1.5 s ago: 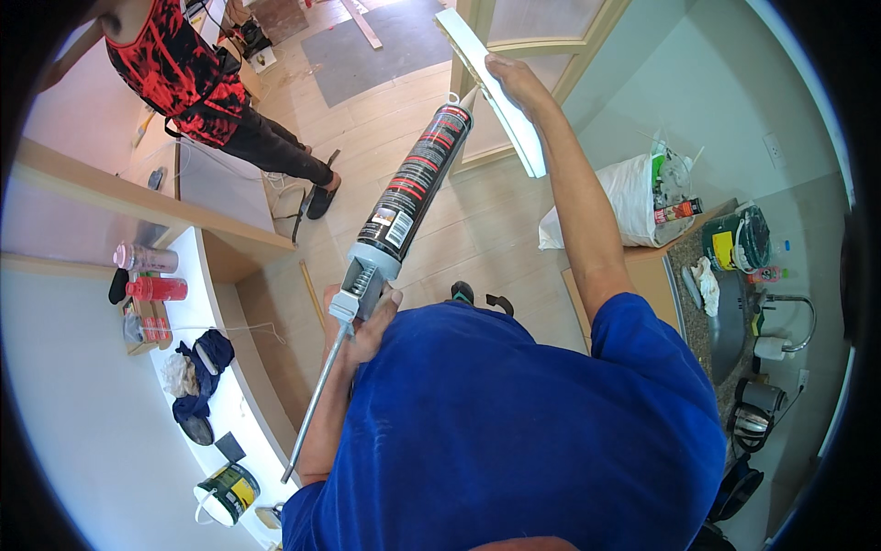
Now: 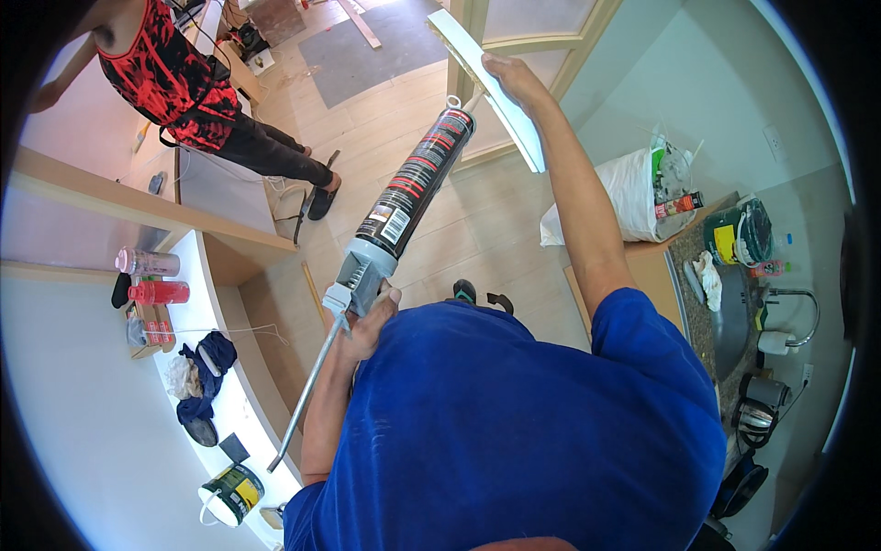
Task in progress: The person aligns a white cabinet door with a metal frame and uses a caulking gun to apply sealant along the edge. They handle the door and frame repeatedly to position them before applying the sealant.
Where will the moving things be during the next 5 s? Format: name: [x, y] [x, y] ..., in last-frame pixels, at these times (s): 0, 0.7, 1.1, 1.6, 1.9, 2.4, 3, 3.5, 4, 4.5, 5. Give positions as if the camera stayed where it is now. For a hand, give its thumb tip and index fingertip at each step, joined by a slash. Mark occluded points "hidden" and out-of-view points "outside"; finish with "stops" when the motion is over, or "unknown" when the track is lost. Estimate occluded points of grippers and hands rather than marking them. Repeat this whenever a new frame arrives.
caulking gun with black cartridge: [394, 218] [404, 228] [391, 215] [398, 225] [403, 228] [411, 235] [401, 231] [409, 229] [408, 227] [400, 215] [401, 213]
narrow white wooden panel: [491, 88] [494, 86] [490, 84] [493, 80] [498, 77] [503, 78] stops
left hand: [397, 291]/[388, 299] [402, 303]/[390, 309] [394, 292]/[386, 297] [399, 296]/[389, 300] [404, 303]/[394, 307] [408, 308]/[395, 314] [403, 305]/[396, 300] [408, 301]/[404, 309] [404, 303]/[399, 305] [398, 290]/[391, 294] [395, 291]/[391, 292]
right hand: [480, 55]/[475, 59] [482, 56]/[479, 58] [479, 55]/[476, 54] [482, 50]/[480, 51] [488, 47]/[487, 47] [493, 46]/[492, 44] [497, 48]/[495, 47] [500, 49]/[499, 49] [496, 50]/[494, 51] stops

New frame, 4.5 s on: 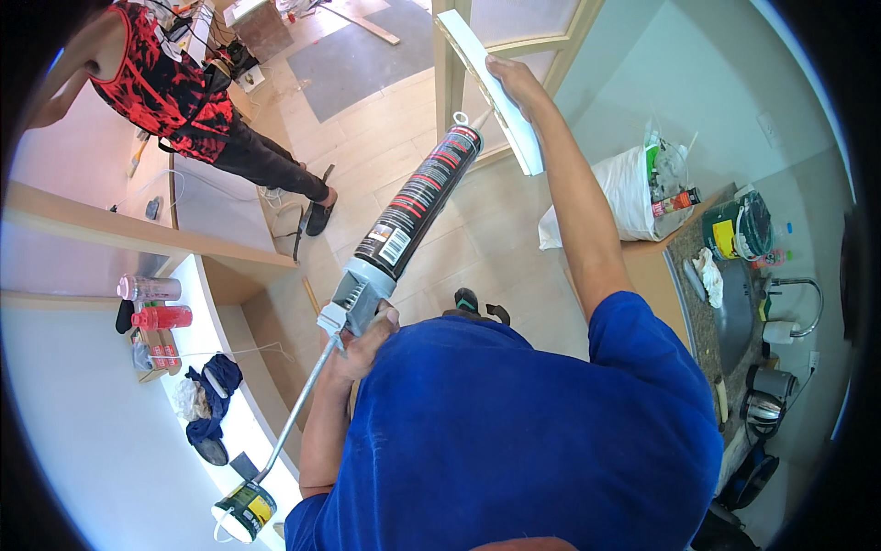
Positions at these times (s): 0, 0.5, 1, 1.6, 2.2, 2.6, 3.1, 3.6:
caulking gun with black cartridge: [392, 237] [394, 234] [403, 234] [408, 249] [421, 266] [426, 271] [421, 265] [416, 256]
left hand: [395, 313]/[388, 316] [392, 313]/[389, 314] [402, 313]/[394, 316] [402, 329]/[401, 327] [413, 336]/[405, 338] [417, 339]/[406, 341] [414, 335]/[406, 335] [412, 330]/[401, 332]

